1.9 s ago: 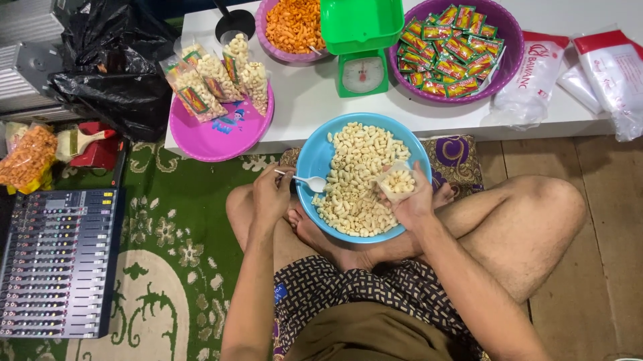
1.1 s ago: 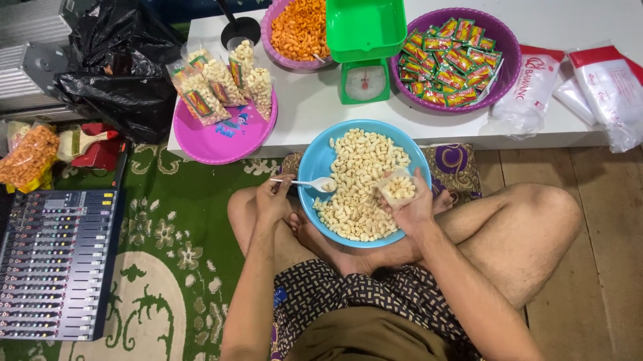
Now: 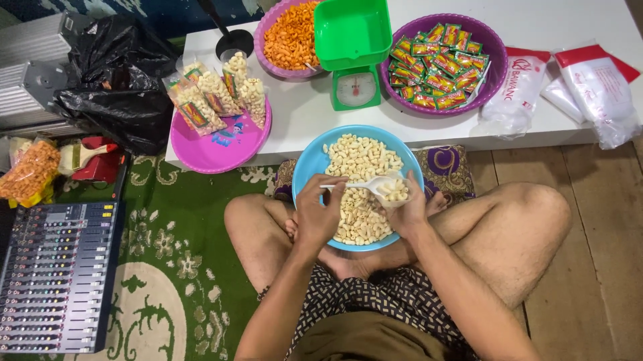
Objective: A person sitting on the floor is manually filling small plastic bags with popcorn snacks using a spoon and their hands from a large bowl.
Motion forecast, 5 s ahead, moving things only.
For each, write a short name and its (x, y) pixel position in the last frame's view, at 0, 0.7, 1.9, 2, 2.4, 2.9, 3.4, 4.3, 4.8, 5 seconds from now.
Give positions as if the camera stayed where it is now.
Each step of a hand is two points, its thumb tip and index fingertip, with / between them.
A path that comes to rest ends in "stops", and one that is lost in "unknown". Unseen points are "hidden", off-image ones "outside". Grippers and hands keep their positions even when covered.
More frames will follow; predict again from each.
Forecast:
white plastic spoon: (364, 186) (375, 194) (319, 178) (301, 181) (297, 193) (302, 197) (300, 188) (297, 191) (294, 184) (303, 189)
left hand: (341, 183)/(347, 179) (374, 194)/(379, 192) (305, 179)/(310, 175) (290, 181)/(294, 177) (296, 184)/(300, 185) (292, 188)/(296, 185) (289, 180)/(294, 177) (282, 186)/(287, 181) (282, 180)/(287, 177) (291, 183)/(295, 181)

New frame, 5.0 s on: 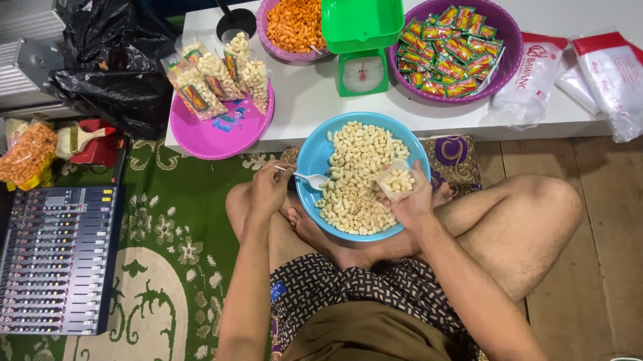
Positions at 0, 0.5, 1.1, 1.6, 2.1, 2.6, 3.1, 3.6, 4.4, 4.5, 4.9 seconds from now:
white plastic spoon: (304, 178) (303, 175) (334, 166) (339, 167) (306, 181) (297, 180) stops
small clear plastic bag of popcorn snacks: (397, 180) (397, 182) (394, 181) (396, 181) (396, 181) (386, 170) (346, 175) (360, 183) (346, 170) (348, 171) (350, 178)
left hand: (291, 171)/(296, 169) (287, 172)/(291, 167) (310, 163)/(316, 159) (325, 169)/(333, 163) (294, 179)/(289, 169) (378, 198)/(350, 162) (363, 182)/(344, 161) (362, 192)/(357, 170) (320, 157)/(349, 159) (318, 154)/(343, 160) (317, 162)/(337, 156)
right hand: (420, 158)/(384, 166) (420, 157)/(385, 164) (416, 158)/(383, 166) (419, 156)/(385, 164) (419, 156)/(385, 164) (419, 154)/(384, 152) (385, 154)/(352, 152) (376, 172)/(378, 173) (355, 185)/(354, 174) (365, 182)/(365, 180) (368, 177)/(369, 177)

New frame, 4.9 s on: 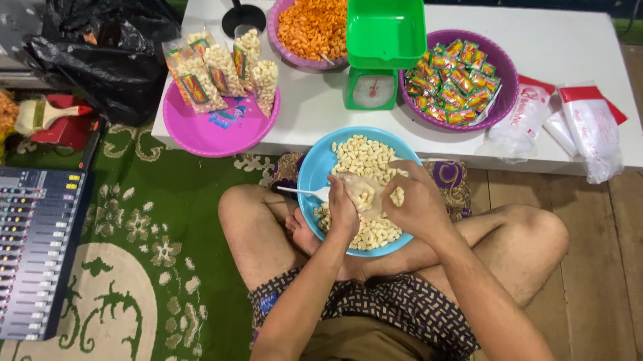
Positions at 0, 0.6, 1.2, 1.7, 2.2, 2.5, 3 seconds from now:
small clear plastic bag of popcorn snacks: (363, 196) (367, 206) (362, 197) (358, 194) (372, 197) (379, 192) (388, 192)
left hand: (328, 176)/(344, 172) (346, 172)/(355, 183) (328, 169)/(343, 173) (322, 173)/(339, 180) (335, 173)/(345, 170) (377, 196)/(362, 184) (379, 196)/(378, 189)
right hand: (386, 198)/(387, 198) (374, 189)/(371, 185) (384, 193)/(384, 190) (376, 212)/(376, 210) (394, 186)/(390, 185) (404, 185)/(401, 185) (403, 186)/(406, 187)

